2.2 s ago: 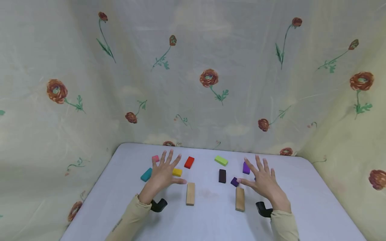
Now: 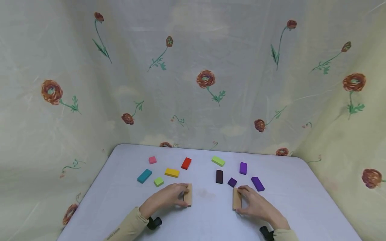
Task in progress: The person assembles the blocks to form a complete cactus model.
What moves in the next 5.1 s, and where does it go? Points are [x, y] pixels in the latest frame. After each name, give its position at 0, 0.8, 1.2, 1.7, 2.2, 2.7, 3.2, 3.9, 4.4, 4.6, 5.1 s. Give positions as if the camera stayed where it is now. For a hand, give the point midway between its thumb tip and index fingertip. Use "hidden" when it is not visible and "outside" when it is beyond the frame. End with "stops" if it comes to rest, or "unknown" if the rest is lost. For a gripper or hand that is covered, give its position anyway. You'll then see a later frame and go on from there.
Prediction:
long natural wooden block: [188, 195] [194, 193] [198, 194] [203, 200] [205, 210] [206, 216] stops
long natural wooden block: [237, 199] [237, 199] [237, 200] [237, 200] [237, 199] [237, 200] [237, 199] [225, 189] [211, 183] [207, 185] [205, 187]
left hand: [193, 194] [198, 192] [202, 194] [206, 200] [208, 211] [209, 217] stops
right hand: [237, 195] [237, 195] [237, 195] [237, 196] [237, 195] [237, 195] [237, 195] [226, 185] [213, 179] [209, 181] [207, 181]

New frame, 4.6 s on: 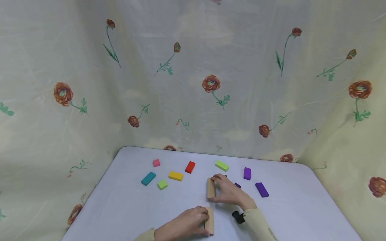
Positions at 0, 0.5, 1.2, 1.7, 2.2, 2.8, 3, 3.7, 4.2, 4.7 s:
long natural wooden block: [210, 189] [209, 191] [209, 195] stops
left hand: [213, 221] [213, 221] [212, 221] [213, 222] [213, 220] [214, 208] stops
right hand: [213, 185] [211, 185] [211, 189] [211, 190] [211, 191] [217, 184] [225, 180] [237, 182] stops

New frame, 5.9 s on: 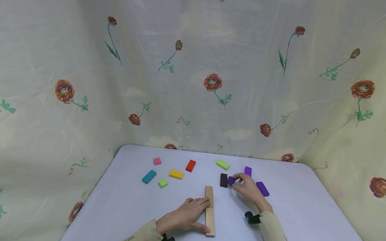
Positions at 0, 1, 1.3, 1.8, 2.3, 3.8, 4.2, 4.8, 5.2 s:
small dark purple square block: [232, 181] [211, 180] [210, 181] stops
right hand: [234, 178] [215, 176] [213, 178] [213, 177] [212, 178] [225, 169] [226, 175] stops

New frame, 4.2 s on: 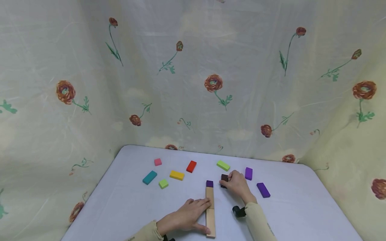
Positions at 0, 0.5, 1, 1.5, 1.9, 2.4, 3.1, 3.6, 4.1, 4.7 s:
dark brown block: [224, 181] [224, 180] [225, 181] [227, 182] [227, 185] [225, 189] [221, 192] stops
right hand: [226, 176] [227, 177] [228, 178] [229, 180] [229, 182] [228, 186] [224, 189] [223, 190] [223, 190] [226, 186]

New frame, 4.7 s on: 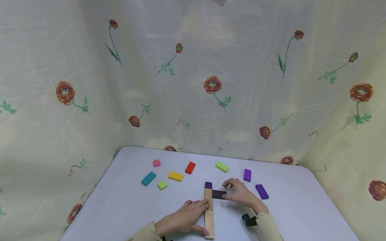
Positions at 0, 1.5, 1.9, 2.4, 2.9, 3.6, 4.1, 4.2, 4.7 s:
long deep purple block: [262, 191] [262, 191] [261, 192] [260, 191] [256, 191] [239, 187] [230, 184] [228, 184] [225, 184]
right hand: [225, 187] [264, 184] [263, 185] [260, 186] [256, 186] [240, 182] [232, 179] [231, 179] [228, 179]

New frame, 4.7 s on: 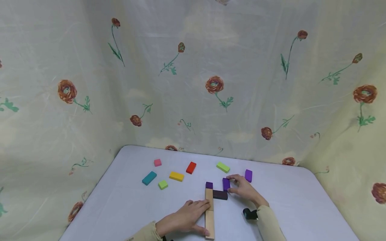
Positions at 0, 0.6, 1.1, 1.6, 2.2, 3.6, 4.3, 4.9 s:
bright purple block: [249, 175] [249, 175] [249, 175] [249, 175] [249, 175] [249, 176] [244, 175] [232, 173]
right hand: [229, 180] [229, 181] [230, 179] [245, 169] [252, 168] [251, 172] [246, 171] [235, 168]

